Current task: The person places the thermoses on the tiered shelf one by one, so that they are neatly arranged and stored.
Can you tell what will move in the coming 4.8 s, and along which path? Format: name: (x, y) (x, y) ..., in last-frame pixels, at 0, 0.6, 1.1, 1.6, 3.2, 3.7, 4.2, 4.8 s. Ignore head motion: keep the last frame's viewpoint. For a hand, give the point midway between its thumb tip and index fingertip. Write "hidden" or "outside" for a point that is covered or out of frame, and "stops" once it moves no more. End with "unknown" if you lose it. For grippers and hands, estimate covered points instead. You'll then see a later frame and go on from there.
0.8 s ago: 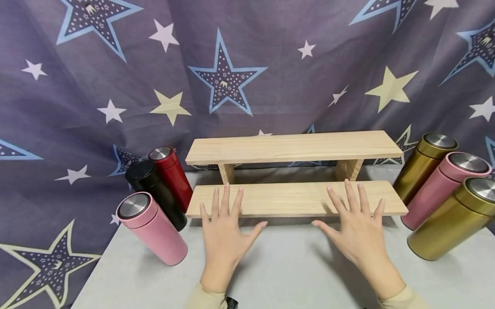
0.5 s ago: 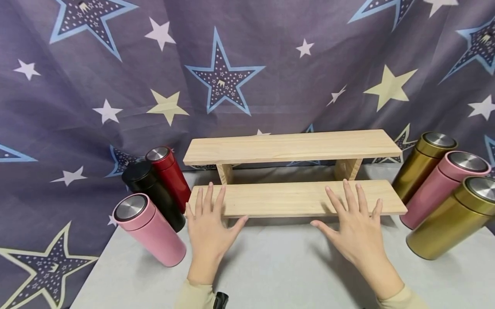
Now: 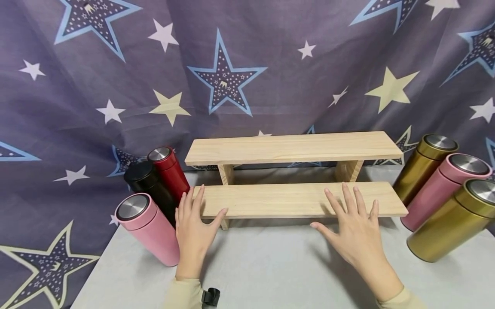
left hand: (211, 197) (209, 200) (212, 206) stops
right hand: (313, 206) (312, 206) (316, 203) (346, 215) unknown

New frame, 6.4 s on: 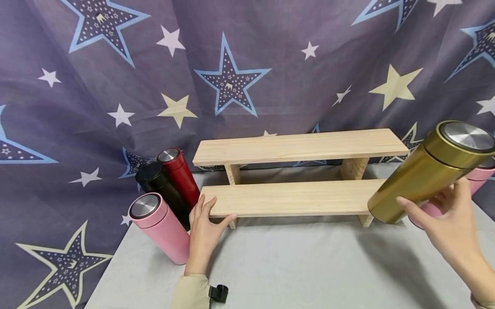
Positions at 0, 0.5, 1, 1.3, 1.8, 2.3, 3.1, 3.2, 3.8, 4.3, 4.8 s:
gold thermos: (429, 172) (413, 152) (400, 130) (393, 117) (379, 104) (368, 98) (358, 98) stops
right hand: (410, 185) (395, 164) (383, 141) (380, 127) (369, 111) (359, 102) (352, 101) (352, 101) (352, 103) (356, 113) (365, 132)

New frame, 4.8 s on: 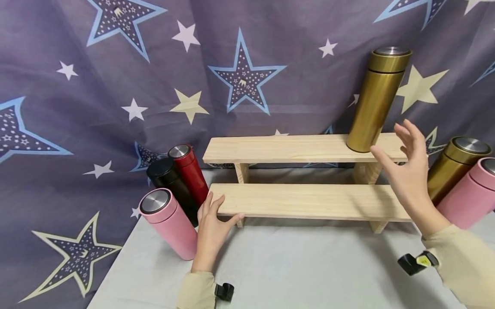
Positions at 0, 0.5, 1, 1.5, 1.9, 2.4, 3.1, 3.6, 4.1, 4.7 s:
pink thermos: (469, 196) (469, 196) (469, 196) (469, 196) (469, 196) (469, 196) (469, 196) (469, 196) (484, 201) (481, 201)
right hand: (383, 135) (394, 166) (405, 200) (431, 221) (459, 229) (479, 227) (470, 214) (459, 208) stops

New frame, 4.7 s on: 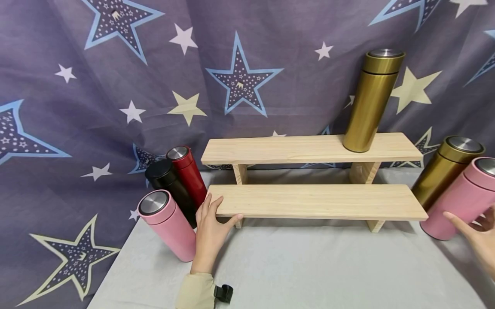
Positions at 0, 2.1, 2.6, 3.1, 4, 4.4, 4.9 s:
pink thermos: (466, 197) (478, 206) (466, 195) (449, 185) (418, 167) (399, 156) (377, 142)
right hand: (452, 205) (472, 206) (456, 199) unknown

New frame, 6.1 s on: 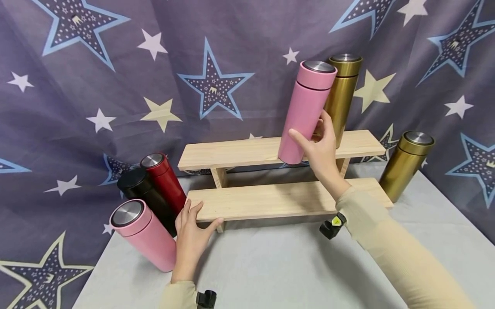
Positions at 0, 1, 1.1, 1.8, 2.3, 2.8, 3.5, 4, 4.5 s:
pink thermos: (306, 112) (289, 106) stops
right hand: (297, 119) (283, 112) (282, 112) (283, 111) (283, 111) (290, 119) (306, 143) (330, 159) (347, 175)

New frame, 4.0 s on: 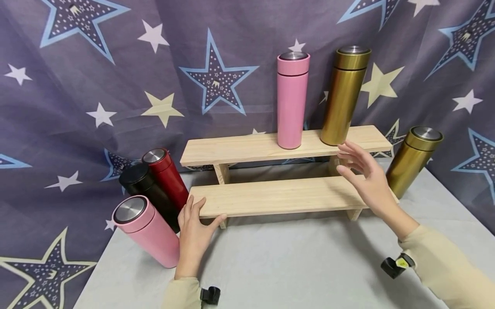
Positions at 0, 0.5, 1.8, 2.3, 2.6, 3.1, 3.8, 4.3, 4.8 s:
gold thermos: (411, 161) (411, 161) (411, 161) (411, 161) (411, 161) (411, 161) (413, 163) (431, 158) (449, 156)
right hand: (336, 155) (353, 172) (405, 179) (411, 177) (407, 171) (403, 167) (398, 166) (415, 161) (432, 158)

